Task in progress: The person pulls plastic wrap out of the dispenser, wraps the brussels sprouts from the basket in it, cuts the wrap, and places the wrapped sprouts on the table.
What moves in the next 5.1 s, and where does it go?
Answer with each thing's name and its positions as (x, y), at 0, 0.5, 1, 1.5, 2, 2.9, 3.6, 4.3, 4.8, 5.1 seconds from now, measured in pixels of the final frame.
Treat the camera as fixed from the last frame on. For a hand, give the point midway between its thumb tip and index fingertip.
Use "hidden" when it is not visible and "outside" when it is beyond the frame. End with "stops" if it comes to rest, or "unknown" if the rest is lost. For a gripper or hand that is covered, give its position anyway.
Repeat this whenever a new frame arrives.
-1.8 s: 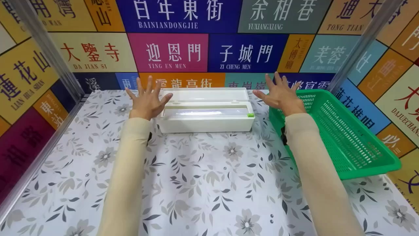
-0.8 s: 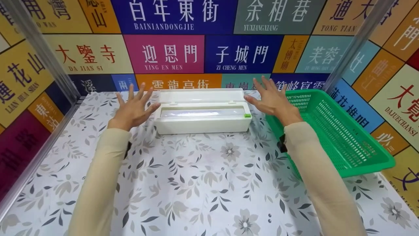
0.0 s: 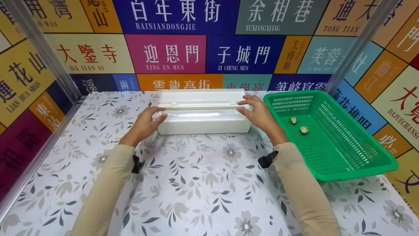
clear plastic wrap sheet: (204, 115) (204, 115) (204, 116) (203, 115) (202, 115) (202, 111) (202, 108) (203, 105) stops
left hand: (170, 109) (171, 114) (170, 115) (171, 114) (168, 108) (167, 101) (167, 95) (167, 90) (170, 90) (173, 93)
right hand: (242, 103) (242, 109) (242, 112) (243, 113) (243, 109) (244, 100) (245, 94) (247, 89) stops

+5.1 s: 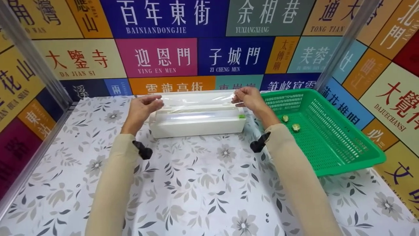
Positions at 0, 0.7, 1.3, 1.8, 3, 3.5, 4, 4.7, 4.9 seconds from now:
clear plastic wrap sheet: (197, 105) (197, 102) (197, 100) (197, 97) (196, 92) (196, 89) (196, 85) (195, 79) (195, 80)
left hand: (166, 96) (162, 88) (160, 83) (160, 80) (156, 72) (154, 67) (152, 60) (148, 50) (149, 52)
right hand: (239, 90) (241, 86) (240, 87) (242, 79) (243, 71) (244, 65) (246, 58) (248, 48) (249, 48)

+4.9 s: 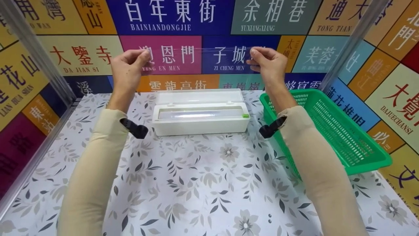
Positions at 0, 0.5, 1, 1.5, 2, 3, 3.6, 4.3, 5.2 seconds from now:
clear plastic wrap sheet: (200, 78) (201, 88) (202, 98) (204, 108) (204, 122) (202, 148) stops
left hand: (153, 49) (155, 69) (155, 86) (155, 100) (159, 123) (165, 169) (166, 173) (166, 176) (167, 177)
right hand: (255, 47) (259, 62) (264, 78) (263, 92) (262, 107) (253, 160) (250, 167) (248, 168) (250, 164)

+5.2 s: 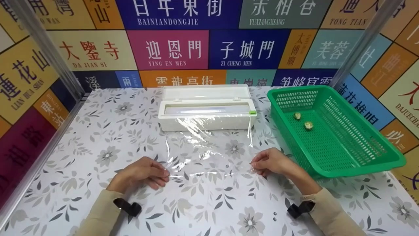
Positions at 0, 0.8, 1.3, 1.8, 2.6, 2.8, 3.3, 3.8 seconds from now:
right hand: (256, 162) (291, 118) (310, 92) (316, 90) (319, 103) (318, 105) (313, 113) (310, 119)

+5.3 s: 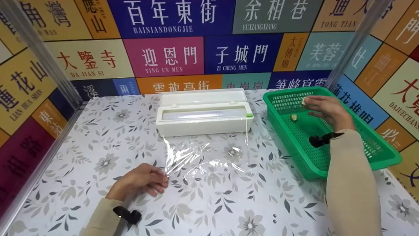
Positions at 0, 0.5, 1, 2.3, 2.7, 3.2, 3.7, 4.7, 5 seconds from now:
green brussels sprout: (304, 102) (304, 89) (293, 77) (227, 115) (221, 123) (211, 139) (206, 155) (207, 163) (208, 163)
right hand: (308, 95) (308, 84) (297, 72) (231, 111) (224, 120) (216, 135) (212, 150) (212, 159) (215, 153)

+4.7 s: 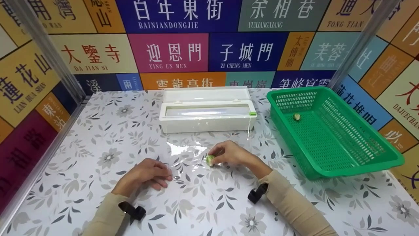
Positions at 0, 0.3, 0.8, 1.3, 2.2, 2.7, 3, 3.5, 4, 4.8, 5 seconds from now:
left hand: (174, 169) (171, 169) (174, 169) (174, 171) (173, 164) (176, 160) (174, 159) (172, 159) (173, 160) (194, 157) (202, 158)
right hand: (214, 156) (218, 150) (243, 162) (252, 169) (252, 163) (251, 160) (251, 158) (250, 158) (250, 158) (230, 153) (225, 155)

